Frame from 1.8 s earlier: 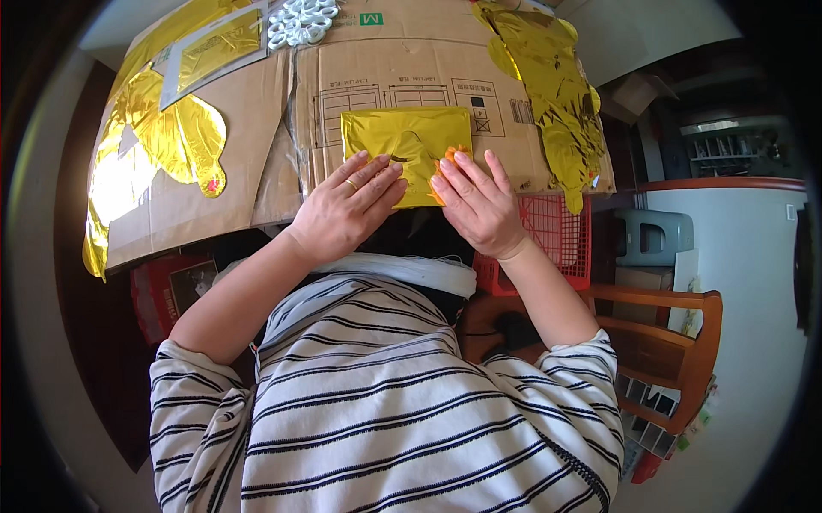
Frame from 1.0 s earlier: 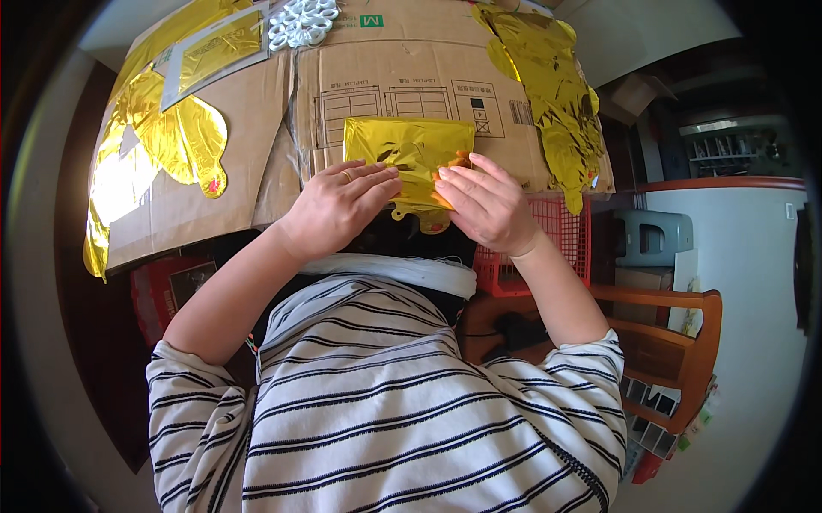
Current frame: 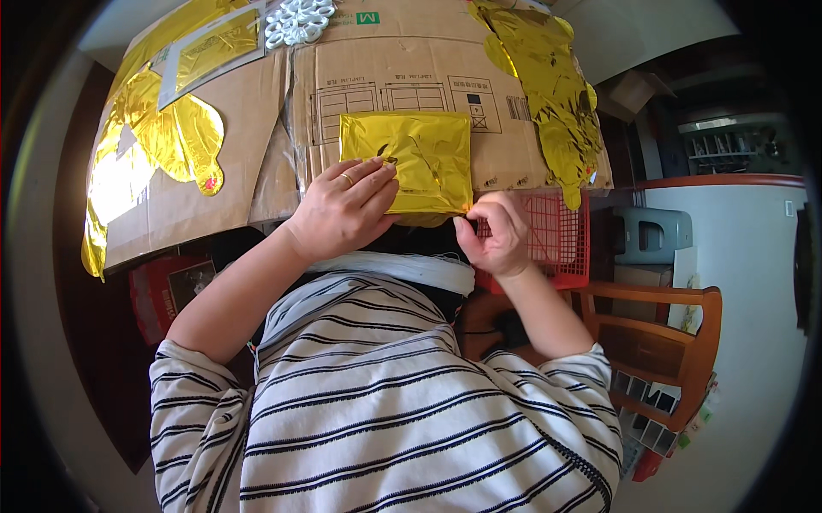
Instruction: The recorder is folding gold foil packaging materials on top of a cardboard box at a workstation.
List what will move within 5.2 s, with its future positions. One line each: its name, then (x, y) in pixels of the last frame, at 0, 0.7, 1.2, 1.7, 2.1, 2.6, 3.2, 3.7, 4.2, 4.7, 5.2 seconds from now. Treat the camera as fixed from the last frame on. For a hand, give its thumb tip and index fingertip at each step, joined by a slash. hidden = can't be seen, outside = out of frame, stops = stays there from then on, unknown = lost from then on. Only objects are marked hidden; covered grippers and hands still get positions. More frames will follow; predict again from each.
folded gold foil balloon: (406, 162) (404, 161) (405, 170) (409, 174) (410, 171) (410, 166) (405, 148) (402, 143) (402, 137) stops
left hand: (388, 214)/(395, 182) (397, 219)/(405, 184) (394, 225)/(404, 192) (389, 225)/(405, 198) (382, 218)/(400, 198) (386, 215)/(401, 197) (377, 190)/(395, 167) (367, 189)/(394, 163) (390, 152)/(397, 103) unknown
right hand: (453, 217)/(474, 213) (435, 217)/(426, 206) (429, 226)/(423, 209) (429, 231)/(425, 214) (429, 222)/(429, 208) (444, 215)/(462, 198) (452, 184)/(444, 171) (449, 179)/(442, 167) (452, 171)/(441, 157) (458, 195)/(450, 162) (385, 133)/(414, 87)

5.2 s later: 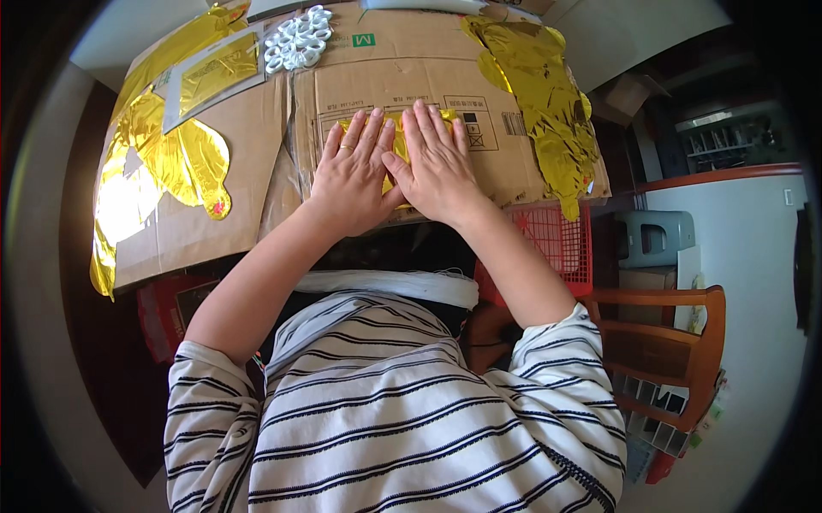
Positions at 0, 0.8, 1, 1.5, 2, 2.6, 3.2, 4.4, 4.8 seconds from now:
right hand: (384, 156)/(410, 109) (463, 107)/(457, 102) (456, 111)/(445, 104) (458, 113)/(448, 108) (454, 115)/(449, 111) (452, 115)/(449, 113) (456, 113)/(457, 107) (423, 177)/(448, 116) (438, 181)/(467, 124)

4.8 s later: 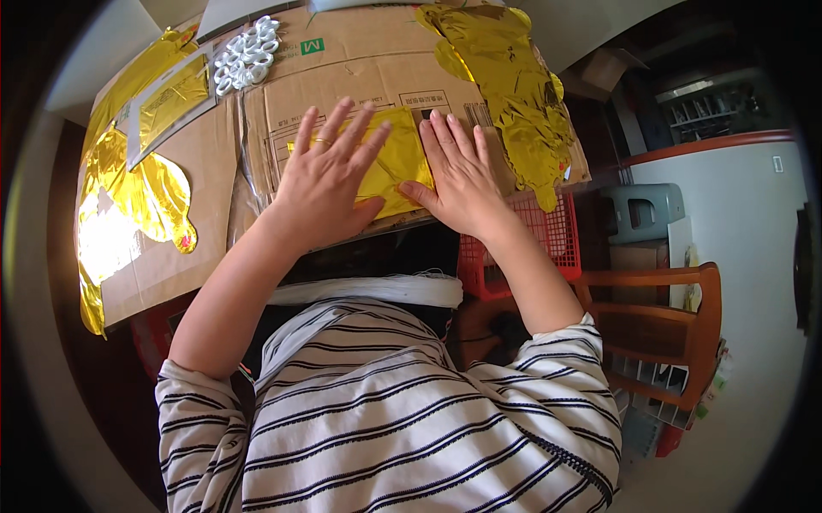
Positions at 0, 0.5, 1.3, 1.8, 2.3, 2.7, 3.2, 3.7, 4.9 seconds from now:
left hand: (378, 193)/(385, 124) (384, 203)/(390, 137) (393, 223)/(399, 197) (391, 221)/(399, 196) (384, 213)/(397, 194) (379, 201)/(391, 190) stops
right hand: (402, 185)/(428, 121) (447, 207)/(445, 187) (441, 208)/(442, 192) (445, 208)/(443, 193) (426, 209)/(442, 191) (431, 209)/(446, 194) (435, 203)/(447, 193) (436, 205)/(445, 193) (429, 194)/(439, 191)

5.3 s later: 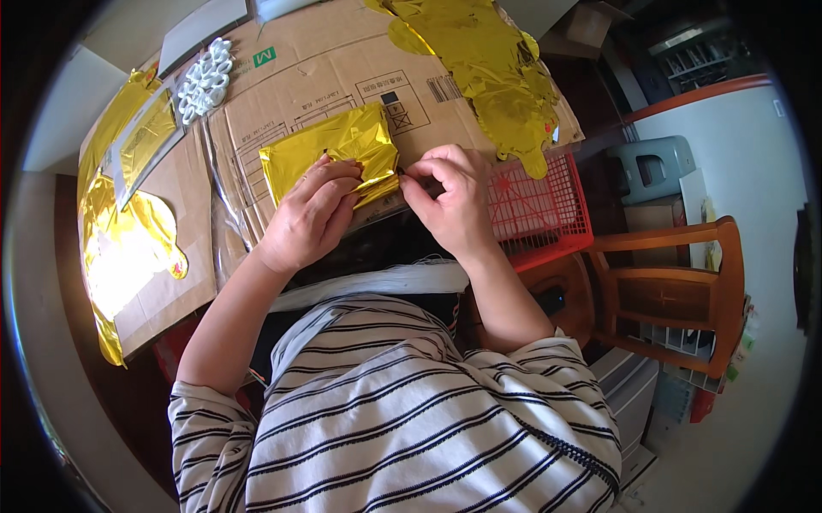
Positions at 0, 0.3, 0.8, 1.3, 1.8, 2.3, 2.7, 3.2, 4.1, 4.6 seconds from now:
right hand: (402, 183)/(412, 175) (405, 179)/(411, 173) (405, 181)/(407, 178) (406, 199)/(403, 190) (419, 198)/(413, 188) (413, 179)/(417, 172) (407, 180)/(409, 160) (410, 160)/(412, 145) (399, 170)/(399, 162) (399, 166)/(402, 165)

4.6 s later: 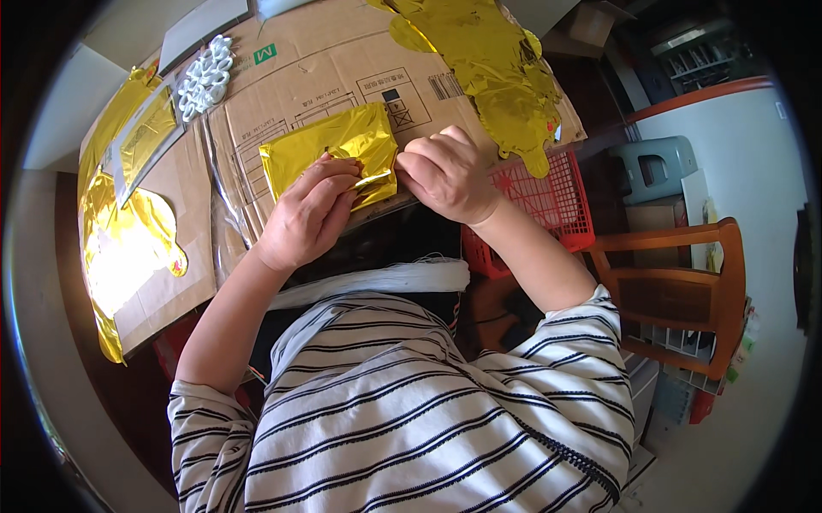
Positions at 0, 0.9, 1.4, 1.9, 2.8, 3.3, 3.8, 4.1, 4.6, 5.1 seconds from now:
folded gold foil balloon: (329, 159) (330, 159) (337, 164) (342, 172) (328, 169) (323, 156) (325, 156) (325, 155) (323, 152) (314, 164)
left hand: (347, 192)/(355, 179) (351, 196)/(358, 180) (354, 207)/(370, 188) (372, 222)/(382, 195) (351, 207)/(310, 143) (342, 169)/(294, 119) (349, 173)/(309, 115) (360, 167)/(328, 110) (358, 167)/(320, 102) (322, 176)/(283, 123)
right hand: (400, 164)/(403, 163) (413, 180)/(421, 183) (428, 195)/(436, 193) (446, 193)/(422, 171) (351, 157)/(365, 99) (351, 140)/(368, 83) (367, 146)/(380, 101) (368, 145)/(381, 101) (326, 167)/(333, 105) (339, 171)/(340, 105)

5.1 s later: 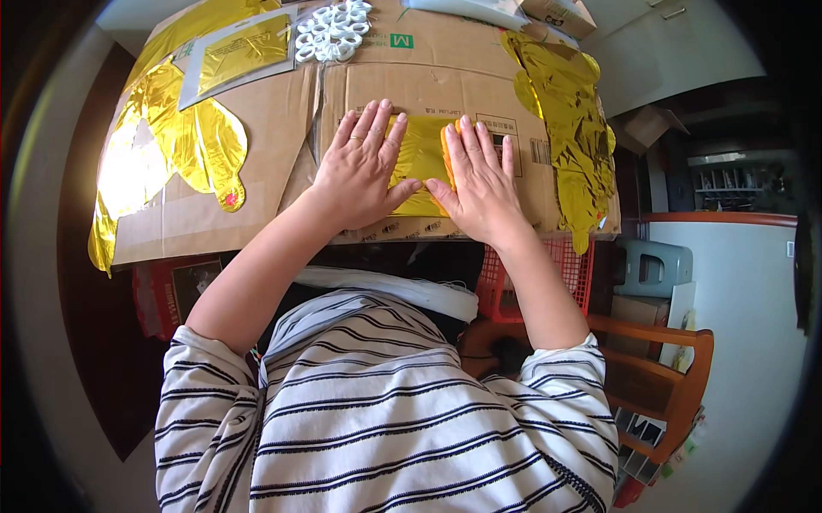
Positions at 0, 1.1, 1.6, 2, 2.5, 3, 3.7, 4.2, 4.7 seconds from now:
folded gold foil balloon: (410, 165) (428, 165) (412, 162) (415, 152) (413, 159) (411, 153) (405, 147) (409, 160) (409, 168)
left hand: (414, 180)/(400, 116) (404, 188)/(395, 128) (399, 193)/(389, 120) (351, 193)/(366, 113) (317, 189)/(332, 149) (343, 229)/(355, 205) (398, 184)/(408, 101) (408, 199)/(412, 118) (410, 211)/(416, 130)
right hand: (428, 182)/(454, 126) (467, 191)/(491, 151) (430, 169)/(452, 120) (446, 144)/(457, 108) (478, 197)/(482, 196) (468, 197)/(486, 199) (467, 190)/(471, 190) (466, 202)/(460, 212) (453, 211)/(451, 225)

